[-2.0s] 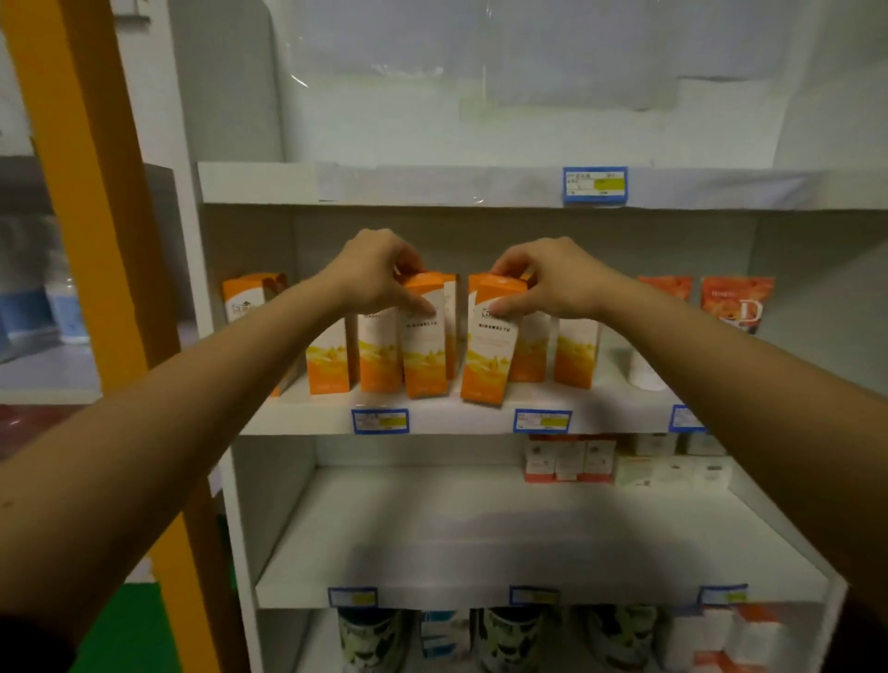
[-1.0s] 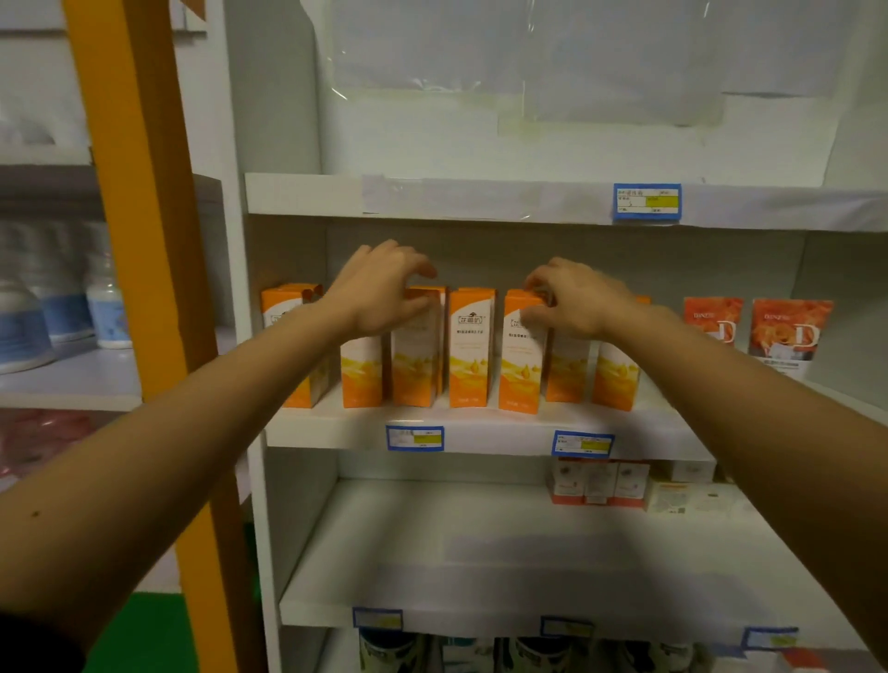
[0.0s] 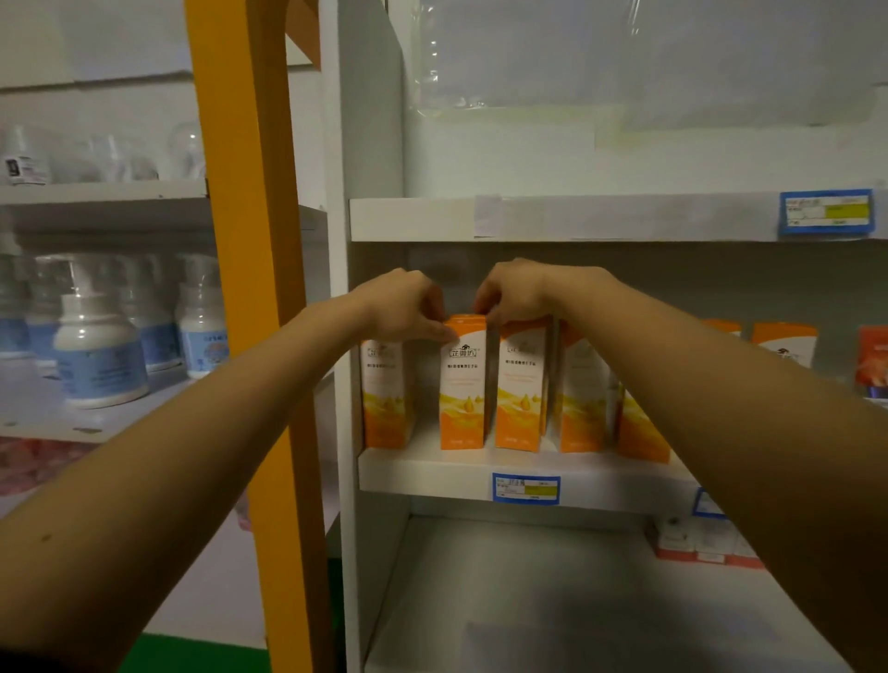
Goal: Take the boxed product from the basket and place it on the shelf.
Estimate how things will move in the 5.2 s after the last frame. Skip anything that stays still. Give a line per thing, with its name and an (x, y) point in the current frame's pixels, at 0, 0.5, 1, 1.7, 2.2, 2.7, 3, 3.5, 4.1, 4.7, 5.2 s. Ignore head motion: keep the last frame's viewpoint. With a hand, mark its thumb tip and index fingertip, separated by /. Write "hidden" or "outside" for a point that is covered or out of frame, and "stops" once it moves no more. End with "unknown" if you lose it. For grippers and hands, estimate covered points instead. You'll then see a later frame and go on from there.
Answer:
orange and white box: (463, 383) (448, 388) (434, 384) stops
orange and white box: (482, 377) (475, 377) (455, 361) hidden hidden hidden hidden hidden hidden hidden hidden
orange and white box: (522, 384) (522, 384) (522, 384) (522, 384) (522, 384) (516, 385) (518, 385) (498, 380) (477, 383) stops
orange and white box: (546, 375) (546, 375) (546, 375) (546, 375) (546, 375) (542, 376) (485, 360) (466, 373) hidden hidden hidden
left hand: (458, 333)/(441, 321) (447, 331)/(446, 321) (432, 327)/(431, 312) (447, 318)/(430, 313) (519, 307)/(522, 305) (526, 319)/(525, 323) (496, 306)/(491, 299) (477, 313)/(474, 312) (518, 292)/(513, 292) (582, 318)/(583, 306) (539, 319)/(535, 307)
right hand: (484, 326)/(476, 315) (472, 325)/(474, 314) (453, 320)/(459, 308) (478, 297)/(466, 288) (552, 302)/(538, 300) (521, 336)/(523, 321) (519, 336)/(525, 323) (501, 331)/(505, 320) (544, 289)/(531, 284) (593, 345)/(586, 324) (590, 339)/(585, 321)

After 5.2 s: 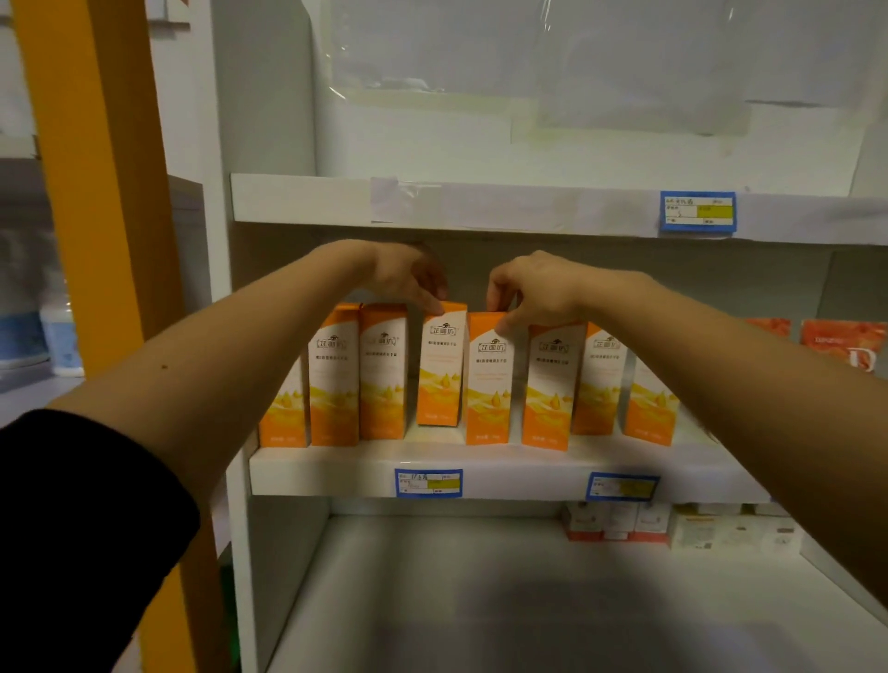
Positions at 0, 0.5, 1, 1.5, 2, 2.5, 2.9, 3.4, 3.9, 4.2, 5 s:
orange and white box: (490, 379) (477, 375) (425, 374) stops
orange and white box: (551, 384) (551, 384) (551, 384) (551, 384) (551, 382) (550, 383) (548, 383) (479, 370) (472, 375) stops
orange and white box: hidden hidden hidden hidden hidden (499, 362) (472, 365) hidden hidden hidden hidden
orange and white box: (599, 379) (599, 379) (599, 379) (599, 379) (599, 379) (599, 379) (599, 379) (599, 379) (599, 379) (602, 375) (516, 364)
orange and white box: (652, 393) (652, 393) (652, 393) (652, 393) (652, 393) (652, 393) (652, 393) (652, 393) (652, 393) (677, 380) (666, 377)
left hand: (446, 309)/(445, 298) (431, 309)/(431, 304) (424, 282)/(422, 283) (518, 297)/(521, 294) (546, 313)/(543, 307) (508, 304)/(503, 302) (470, 311)/(468, 312) (466, 281)/(462, 284) (510, 288)/(509, 293) (605, 313)/(586, 322) (527, 316)/(516, 310)
right hand: (493, 330)/(488, 312) (473, 320)/(469, 308) (425, 327)/(425, 307) (547, 315)/(537, 290) (565, 340)/(554, 317) (563, 338)/(558, 318) (557, 332)/(552, 312) (495, 323)/(485, 303) (545, 301)/(532, 284) (640, 310)/(622, 286) (662, 331)/(655, 311)

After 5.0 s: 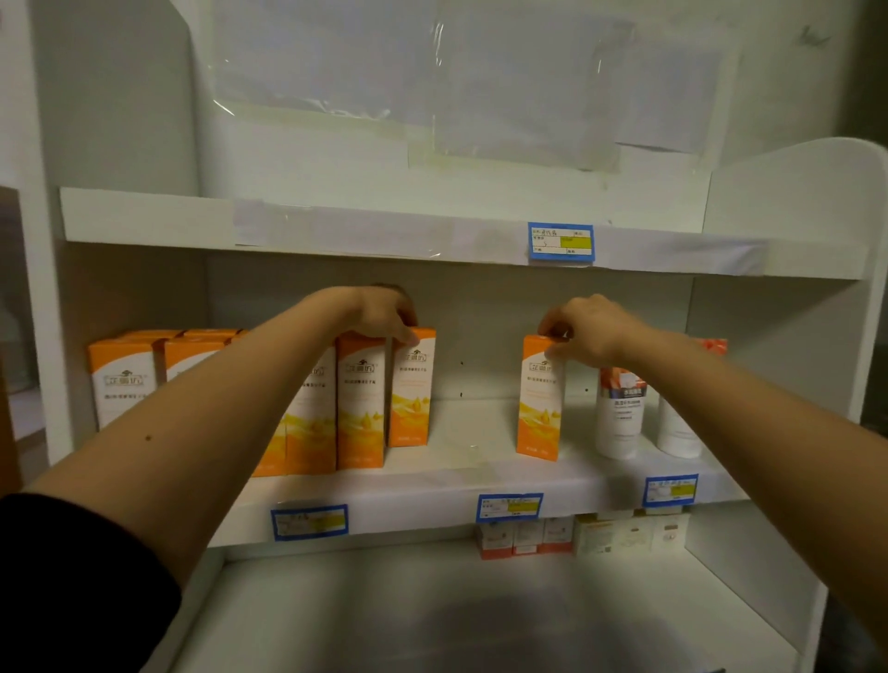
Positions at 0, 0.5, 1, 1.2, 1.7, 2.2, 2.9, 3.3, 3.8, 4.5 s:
orange and white box: (191, 368) (191, 368) (191, 368) (191, 368) (191, 368) (191, 368) (191, 416) (205, 416) (201, 416) (195, 418)
orange and white box: (272, 437) (272, 437) (272, 437) (272, 437) (272, 437) (272, 437) (272, 437) (244, 407) stops
orange and white box: (541, 397) (439, 400) (408, 399) (402, 408) stops
left hand: (419, 339)/(412, 333) (404, 318)/(403, 324) (384, 314)/(383, 317) (392, 315)/(391, 316) (230, 302)/(236, 287) (115, 367)/(157, 324) (132, 372)/(170, 334) (151, 368)/(185, 324) (179, 367)/(199, 339) (241, 363)/(248, 333)
right hand: (543, 352)/(538, 332) (452, 354)/(439, 333) (412, 349)/(403, 328) (424, 348)/(417, 315) (363, 344)/(362, 307) (176, 373)/(222, 309) (174, 378)/(214, 356) (250, 378)/(278, 333) (244, 381)/(273, 348) (306, 377)/(323, 347)

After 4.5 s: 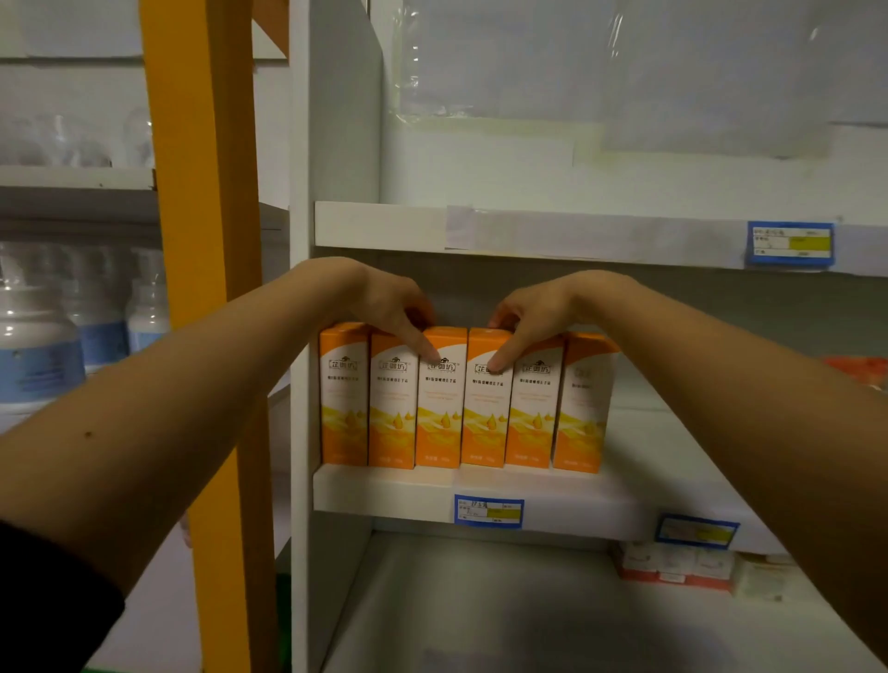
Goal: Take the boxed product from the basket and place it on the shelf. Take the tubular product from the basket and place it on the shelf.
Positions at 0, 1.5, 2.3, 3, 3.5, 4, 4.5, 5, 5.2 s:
orange and white tube: (870, 392) (870, 392) (870, 392) (870, 392) (870, 392) (870, 392) (870, 392) (877, 432) (872, 433)
orange and white tube: (860, 375) (860, 375) (860, 375) (860, 375) (860, 375) (860, 375) (860, 375) outside outside
left hand: (436, 356)/(431, 328) (492, 352)/(480, 325) (491, 353)/(484, 334) (541, 358)/(528, 342) (541, 359)/(531, 341) (559, 334)/(547, 314) (729, 339)/(721, 334) (849, 370)/(819, 362) (836, 363)/(815, 359)
right hand: (490, 374)/(494, 346) (537, 369)/(537, 339) (536, 368)/(533, 341) (583, 376)/(575, 346) (580, 378)/(571, 351) (611, 374)/(605, 320) outside/(859, 334) outside outside

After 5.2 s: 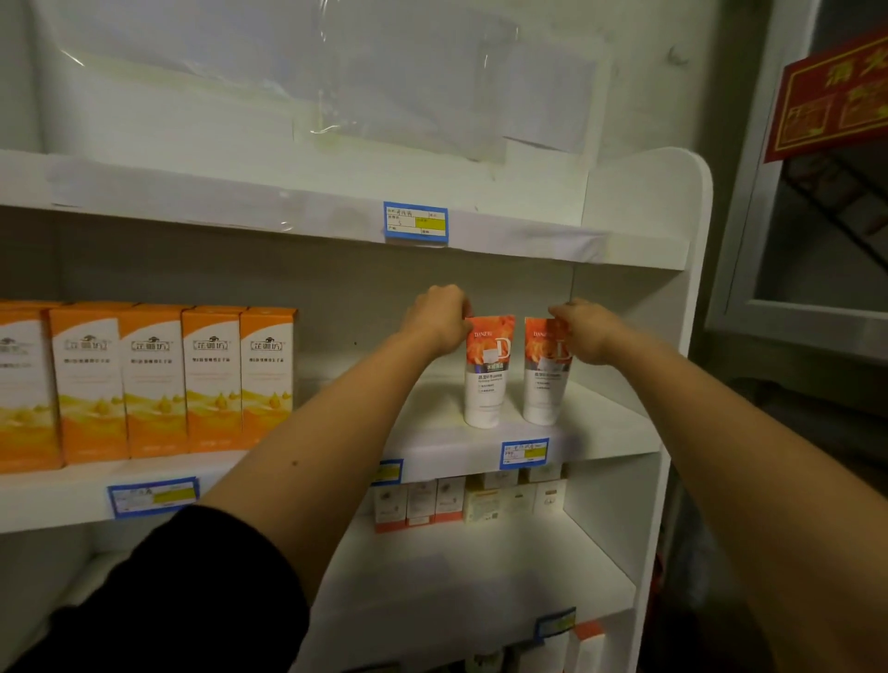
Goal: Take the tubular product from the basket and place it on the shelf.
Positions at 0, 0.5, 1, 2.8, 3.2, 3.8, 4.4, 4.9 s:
orange and white tube: (487, 370) (423, 372) (366, 371) hidden hidden (361, 384) stops
orange and white tube: (545, 370) (500, 371) (435, 368) hidden hidden (427, 379) stops
orange and white tube: hidden hidden hidden outside outside outside (466, 411) (478, 365)
orange and white tube: hidden hidden hidden outside outside outside (537, 432) (539, 362)
left hand: (475, 321)/(469, 319) (406, 306)/(399, 305) (346, 312)/(339, 304) outside outside outside (450, 328)/(444, 321) (461, 306)/(462, 301)
right hand: (562, 333)/(551, 309) (498, 318)/(497, 312) (431, 314)/(433, 312) outside outside outside (547, 369)/(542, 356) (551, 309)/(551, 299)

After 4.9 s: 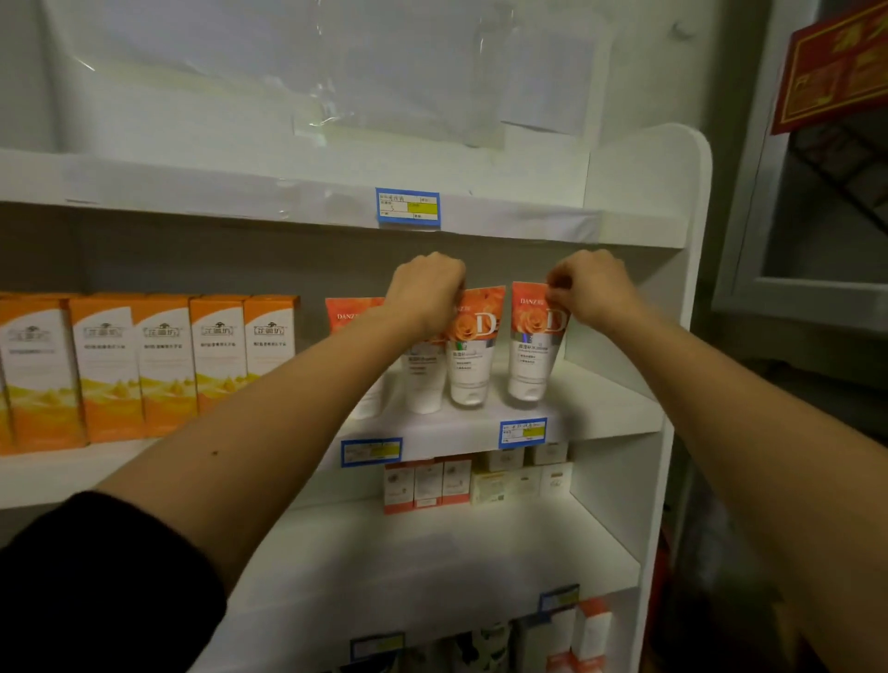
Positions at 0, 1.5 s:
orange and white tube: (534, 341) (526, 360)
left hand: (455, 288)/(457, 283) (411, 304)/(413, 294)
right hand: (545, 289)/(547, 279) (487, 304)/(481, 298)

